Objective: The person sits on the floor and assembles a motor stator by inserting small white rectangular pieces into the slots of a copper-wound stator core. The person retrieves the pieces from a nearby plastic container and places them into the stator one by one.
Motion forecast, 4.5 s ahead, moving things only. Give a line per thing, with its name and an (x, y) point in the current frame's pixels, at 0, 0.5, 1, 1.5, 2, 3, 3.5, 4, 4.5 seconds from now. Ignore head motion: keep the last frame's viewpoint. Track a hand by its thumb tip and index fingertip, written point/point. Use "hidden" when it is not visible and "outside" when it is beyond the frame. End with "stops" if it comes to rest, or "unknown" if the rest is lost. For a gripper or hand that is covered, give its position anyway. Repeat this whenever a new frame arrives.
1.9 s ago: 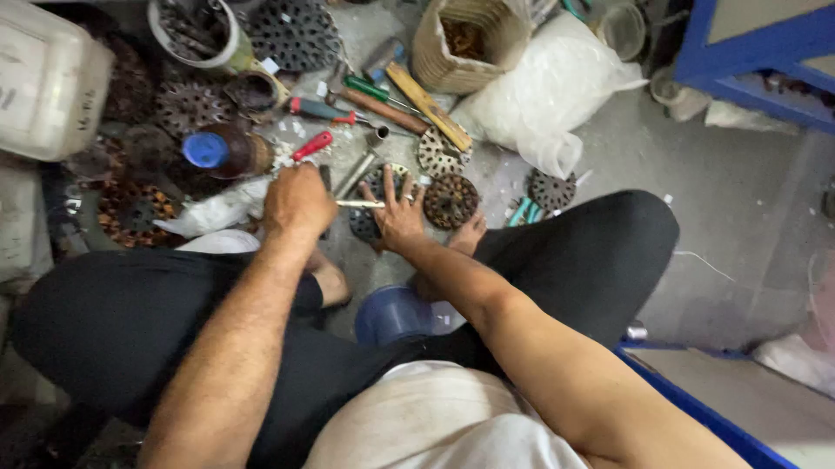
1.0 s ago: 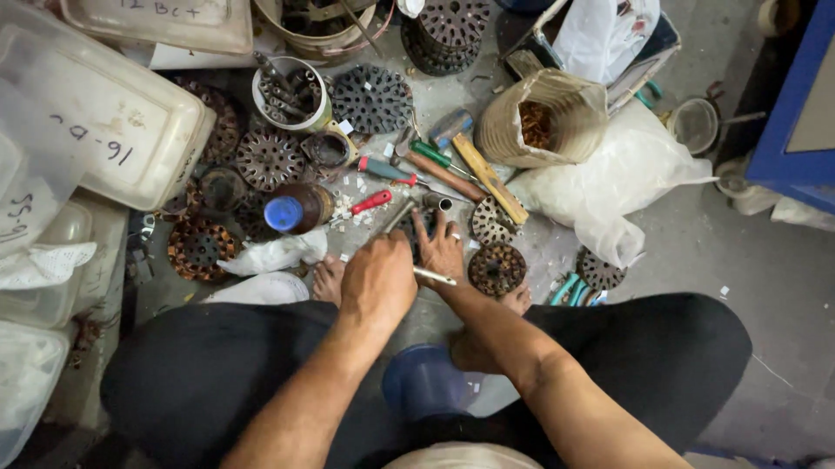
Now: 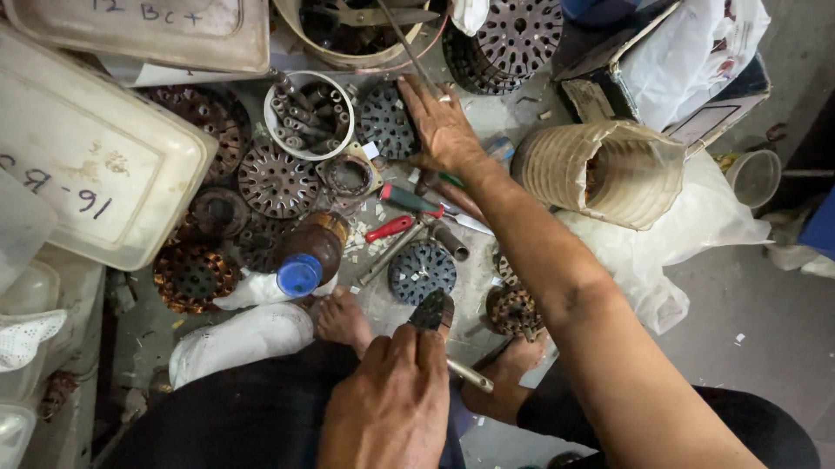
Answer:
stator core with metal shaft: (428, 332) (462, 340) (520, 345) (477, 372) (414, 330) (470, 339) (489, 351) (482, 347) (461, 348)
grey slotted stator disc: (397, 120) (596, 269) (664, 312) (639, 318) (639, 318) (639, 318) (639, 318) (639, 318) hidden
grey slotted stator disc: hidden (402, 110) (402, 110) (402, 110) (396, 120) (658, 345) (613, 350) (659, 327) (658, 311)
left hand: (429, 375)/(426, 351) (458, 377)/(447, 338) (509, 379)/(494, 343) (461, 392)/(465, 372) (408, 371)/(410, 334) (469, 361)/(450, 336) (491, 364)/(474, 340) (484, 360)/(472, 338) (451, 364)/(443, 337)
right hand: (411, 169)/(404, 77) (541, 305)/(610, 256) (626, 319)/(675, 324) (542, 308)/(554, 289) (402, 175)/(406, 85) (572, 366)/(713, 318) (614, 360)/(602, 314) (623, 308)/(665, 321) (530, 271)/(538, 270)

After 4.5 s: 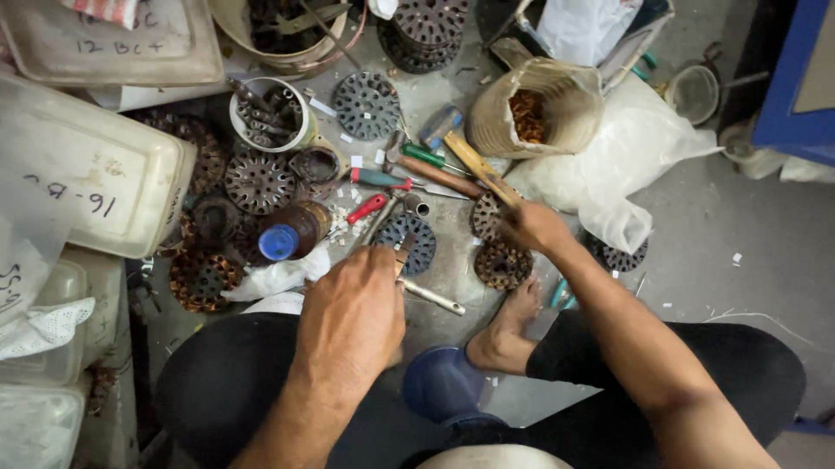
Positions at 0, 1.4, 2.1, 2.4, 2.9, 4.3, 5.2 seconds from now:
stator core with metal shaft: (399, 267) (400, 250) (429, 274) (431, 266) (485, 249) (495, 268) (496, 259)
grey slotted stator disc: (365, 106) (519, 200) (635, 296) (614, 292) (595, 288) hidden hidden
left hand: (392, 281)/(383, 261) (401, 259)/(383, 241) (432, 272)/(418, 248) (432, 265)/(414, 240) (471, 256)/(457, 224) (459, 276)/(470, 251) (494, 285)/(482, 266)
right hand: (498, 228)/(508, 227) (486, 256)/(589, 160) (598, 340)/(685, 258) (597, 309)/(628, 264) (571, 271)/(578, 242) (519, 245)/(503, 239) (520, 221)/(486, 246)

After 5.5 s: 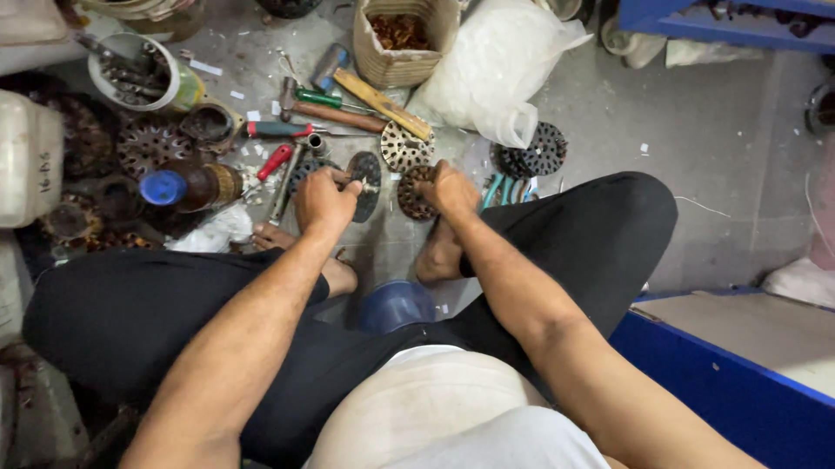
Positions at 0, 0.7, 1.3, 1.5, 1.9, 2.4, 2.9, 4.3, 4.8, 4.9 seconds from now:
stator core with metal shaft: (361, 186) (358, 185) (360, 176) (374, 176) (367, 165) (352, 177) (361, 175) hidden hidden hidden
plastic container of white pieces: hidden hidden outside outside outside outside outside (154, 373) (262, 428) (272, 422)
clear plastic lid marked 11-BS: hidden hidden outside outside outside outside outside (151, 353) (262, 423) (271, 417)
left hand: (360, 183)/(347, 179) (366, 187)/(356, 181) (368, 183)/(355, 184) (367, 186)/(361, 183) (368, 183)/(352, 176) (337, 164)/(328, 159) outside outside (204, 364)/(223, 316) (233, 363)/(268, 295)
right hand: (419, 186)/(440, 175) (434, 175)/(440, 167) (410, 168)/(422, 164) (376, 186)/(373, 178) (356, 162)/(362, 161) (346, 183)/(351, 169) (351, 185)/(358, 161) (177, 404)/(83, 249) (319, 430)/(281, 366) (330, 408)/(306, 349)

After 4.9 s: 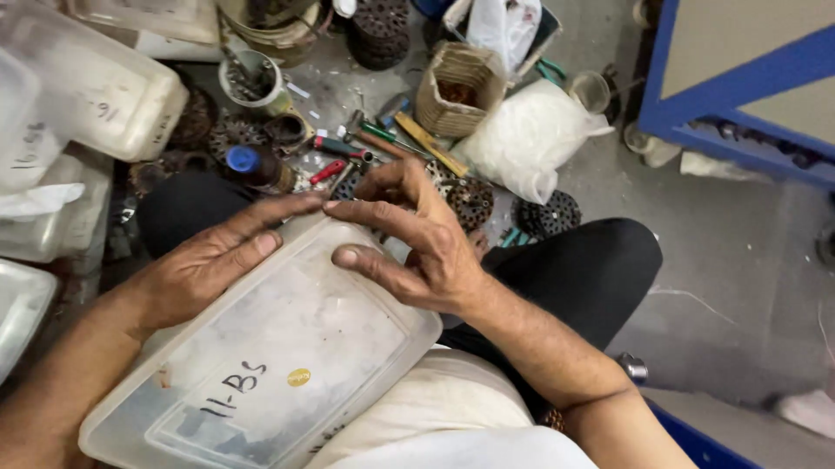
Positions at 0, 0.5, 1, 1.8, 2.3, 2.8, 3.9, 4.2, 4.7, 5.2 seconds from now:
plastic container of white pieces: (267, 349) (282, 367) (286, 372) (291, 374) (321, 290) (383, 280) (357, 79) outside outside (267, 18)
clear plastic lid marked 11-BS: (265, 354) (280, 372) (288, 374) (306, 360) (385, 255) (462, 248) (700, 177) (686, 119) (614, 85) (554, 91)
left hand: (273, 242)/(311, 211) (297, 259)/(321, 264) (300, 260)/(320, 267) (299, 247)/(320, 243) (313, 133)/(344, 164) (472, 110)/(472, 131) (321, 54)/(350, 67) outside (211, 2)/outside outside
right hand: (341, 261)/(338, 214) (281, 241)/(327, 225) (287, 238)/(317, 227) (328, 224)/(353, 215) (437, 200)/(444, 195) (327, 252)/(322, 223) (722, 107)/(729, 121) (802, 62)/(784, 72) (651, 84)/(655, 87) (540, 109)/(560, 90)

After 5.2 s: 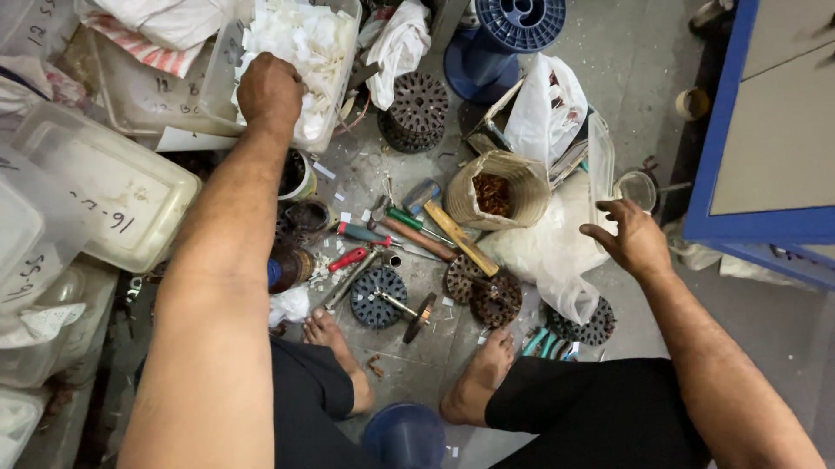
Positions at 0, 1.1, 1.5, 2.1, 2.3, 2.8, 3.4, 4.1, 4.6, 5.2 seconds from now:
stator core with metal shaft: (419, 318) (419, 318) (419, 318) (419, 318) (419, 318) (419, 318) (429, 311) (401, 429) (431, 418) (428, 414)
small white insulation piece: hidden (444, 297) (450, 336) (461, 341) (460, 337) (457, 324) (511, 309) (409, 419) (439, 416) (436, 395)
left hand: (304, 90)/(297, 81) (439, 305)/(437, 292) (438, 335)/(439, 321) (458, 340)/(456, 335) (457, 336)/(455, 330) (448, 316)/(440, 315) (435, 307)/(432, 302) (416, 467)/(394, 468) (442, 456)/(422, 453) (444, 453)/(417, 442)
right hand: (582, 230)/(604, 207) (451, 299)/(451, 286) (462, 358)/(461, 344) (467, 333)/(474, 337) (465, 334)/(472, 338) (460, 340)/(464, 321) (513, 320)/(520, 303) (417, 428)/(418, 411) (445, 423)/(442, 409) (440, 405)/(436, 378)

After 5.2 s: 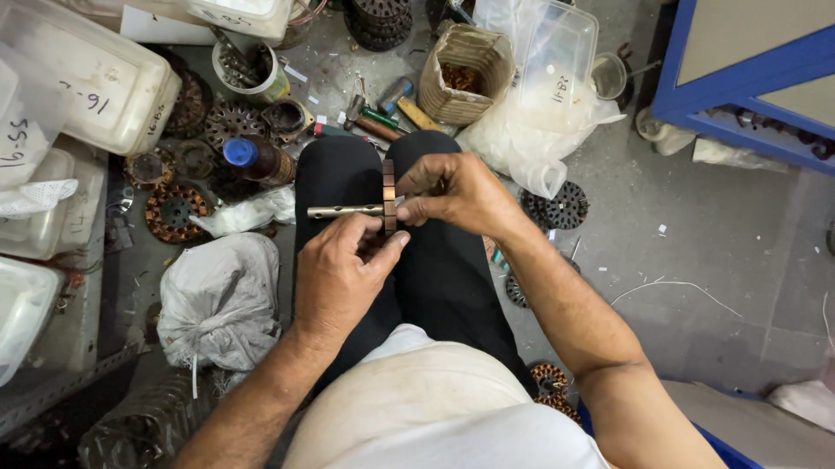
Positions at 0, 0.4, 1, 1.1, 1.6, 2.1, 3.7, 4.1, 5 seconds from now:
stator core with metal shaft: (389, 202) (394, 210) (384, 205) (383, 206) (381, 201) (366, 195) (310, 102) (315, 70) (294, 73)
small white insulation piece: (399, 203) (405, 207) (390, 207) (389, 207) hidden hidden hidden (308, 82) hidden
left hand: (406, 238)/(381, 231) (382, 212)/(380, 196) (380, 213)/(378, 199) (380, 213)/(376, 199) (396, 243)/(379, 206) (378, 207)/(370, 187) (358, 170)/(299, 57) (357, 141)/(300, 44) (341, 146)/(270, 40)
right hand: (403, 209)/(399, 190) (420, 217)/(419, 198) (408, 215)/(406, 204) (407, 215)/(405, 203) (409, 219)/(410, 206) (392, 199)/(392, 184) outside outside unknown

